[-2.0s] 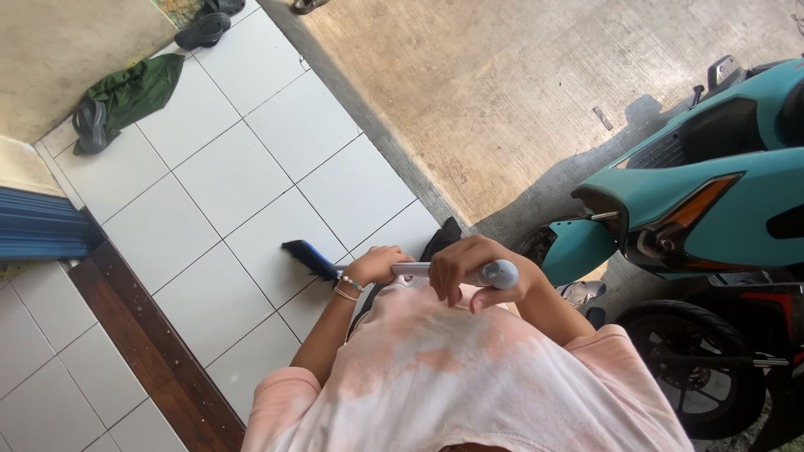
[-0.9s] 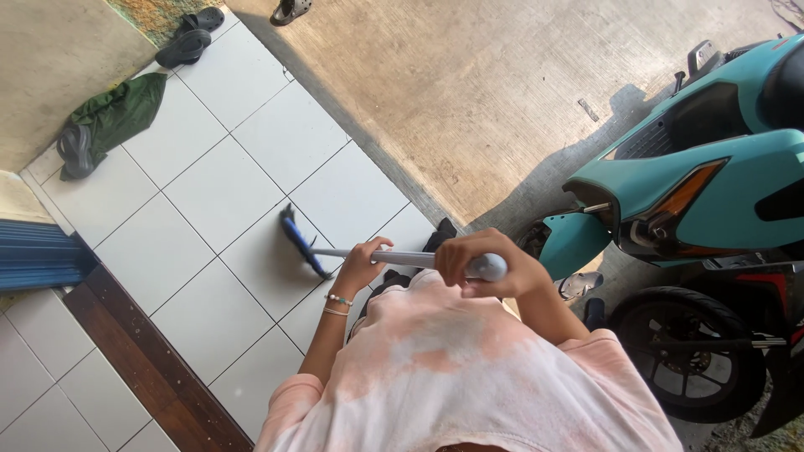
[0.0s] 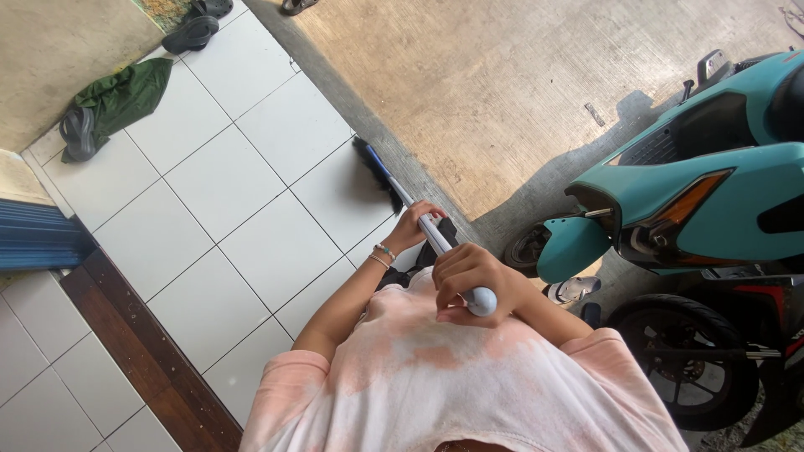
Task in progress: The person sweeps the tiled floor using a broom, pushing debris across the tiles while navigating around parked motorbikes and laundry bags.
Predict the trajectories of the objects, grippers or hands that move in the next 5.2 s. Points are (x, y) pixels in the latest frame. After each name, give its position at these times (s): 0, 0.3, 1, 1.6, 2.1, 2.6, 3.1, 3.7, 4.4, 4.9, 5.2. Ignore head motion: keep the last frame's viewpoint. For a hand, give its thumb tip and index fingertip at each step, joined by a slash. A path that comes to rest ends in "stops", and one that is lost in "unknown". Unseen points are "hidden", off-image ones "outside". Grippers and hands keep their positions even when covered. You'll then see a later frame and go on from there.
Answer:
blue broom with pale handle: (425, 222) (424, 226) (374, 292) (415, 241) (404, 254) (375, 296) (418, 252) (402, 253) (398, 257) (430, 218) (413, 243)
left hand: (435, 223)/(441, 217) (433, 225)/(439, 213) (373, 300)/(380, 296) (420, 242)/(435, 232) (403, 252)/(418, 237) (374, 299)/(380, 286) (421, 254)/(439, 239) (401, 260)/(413, 243) (396, 262)/(414, 251) (441, 218)/(443, 210) (418, 247)/(426, 237)
right hand: (441, 314)/(453, 310) (436, 334)/(444, 324) (421, 261)/(427, 259) (455, 327)/(461, 318) (449, 353)/(443, 329) (413, 277)/(414, 282) (476, 352)/(477, 340) (494, 360)/(485, 335) (472, 291)/(477, 289) (434, 314)/(441, 310) (518, 365)/(513, 345)

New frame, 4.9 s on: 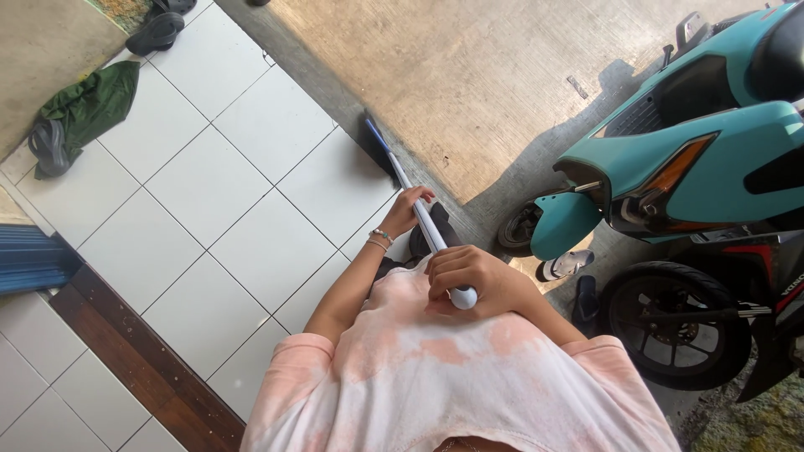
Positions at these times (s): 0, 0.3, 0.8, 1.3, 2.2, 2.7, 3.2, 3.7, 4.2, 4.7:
blue broom with pale handle: (420, 208) (404, 236) (315, 268) (324, 154) (252, 30) (242, 113) (323, 23) (319, 21) (177, 172) (113, 248)
left hand: (431, 206)/(433, 197) (410, 238)/(417, 227) (325, 267)/(333, 259) (347, 180)/(356, 171) (282, 81)/(285, 72) (276, 158)/(276, 149) (364, 82)/(364, 71) (361, 73)/(361, 52) (206, 183)/(199, 176) (173, 241)/(171, 245)
right hand: (431, 308)/(439, 303) (520, 354)/(513, 335) (365, 258)/(377, 253) (393, 97)/(390, 122) outside (247, 22)/(272, 41) outside outside (203, 115)/(209, 109) outside

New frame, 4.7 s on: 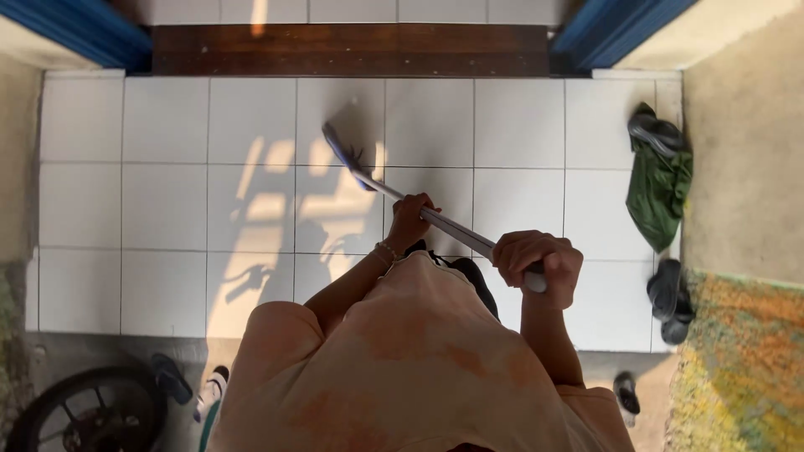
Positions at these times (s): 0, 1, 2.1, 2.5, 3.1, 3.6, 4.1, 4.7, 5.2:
blue broom with pale handle: (427, 213) (446, 122) (424, 252) (381, 140) (374, 76) (320, 116) (274, 6) (249, 48) (223, 200)
left hand: (434, 214)/(431, 211) (448, 111)/(440, 116) (420, 256)/(416, 254) (393, 145)/(388, 134) (402, 82)/(393, 80) (344, 127)/(334, 125) (306, 13)/(300, 17) (283, 52)/(285, 72) (253, 202)/(251, 205)
right hand: (553, 256)/(518, 269) (557, 168)/(563, 165) (437, 139)/(460, 156) (520, 4)/(497, 32) outside/(429, 1) outside outside outside (180, 136)/(211, 138)

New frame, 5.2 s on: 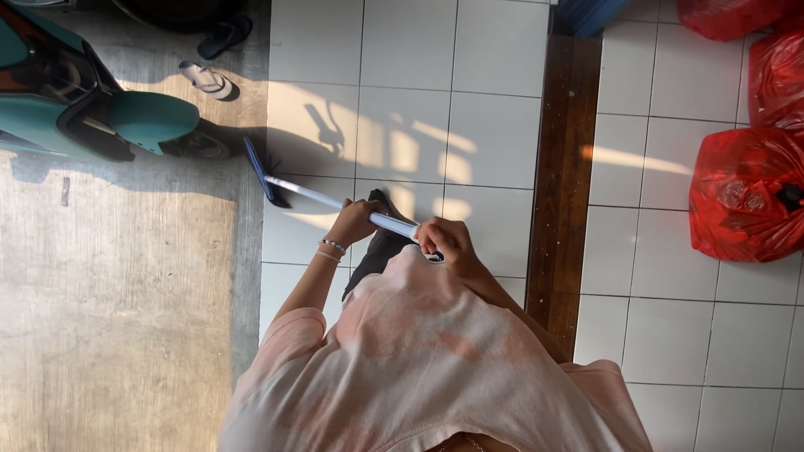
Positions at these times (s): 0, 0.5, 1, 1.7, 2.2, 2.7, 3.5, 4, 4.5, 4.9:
blue broom with pale handle: (377, 218) (405, 125) (476, 5) outside outside outside outside outside outside outside
left hand: (384, 220)/(380, 216) (419, 148)/(417, 145) (491, 56)/(498, 47) outside outside outside outside outside outside outside
right hand: (431, 224)/(430, 246) (501, 127)/(478, 141) outside outside outside outside outside outside outside outside

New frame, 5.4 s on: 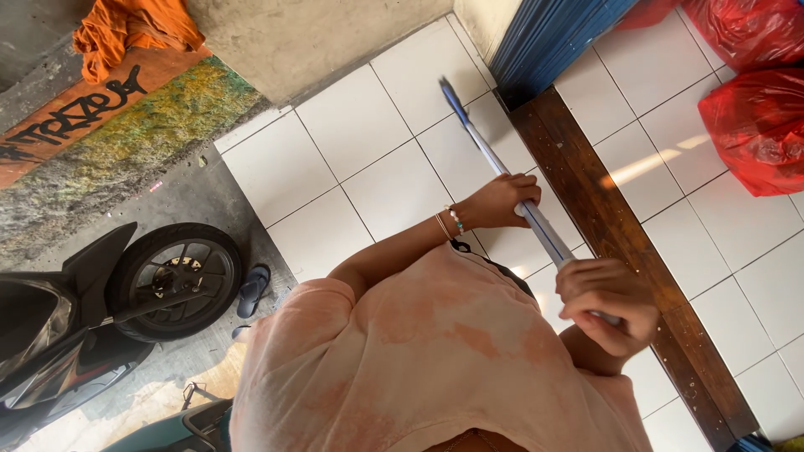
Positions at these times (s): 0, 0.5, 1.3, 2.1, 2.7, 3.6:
blue broom with pale handle: (528, 210) (494, 240) (390, 226) (490, 303) (654, 341) outside
left hand: (532, 224)/(530, 207) (499, 256)/(495, 243) (409, 229)/(403, 224) (477, 284)/(474, 282) (638, 308)/(623, 302) outside
right hand: (573, 308)/(571, 311) (589, 350)/(572, 341) (496, 234)/(481, 243) (636, 328)/(633, 338) (704, 451)/outside outside

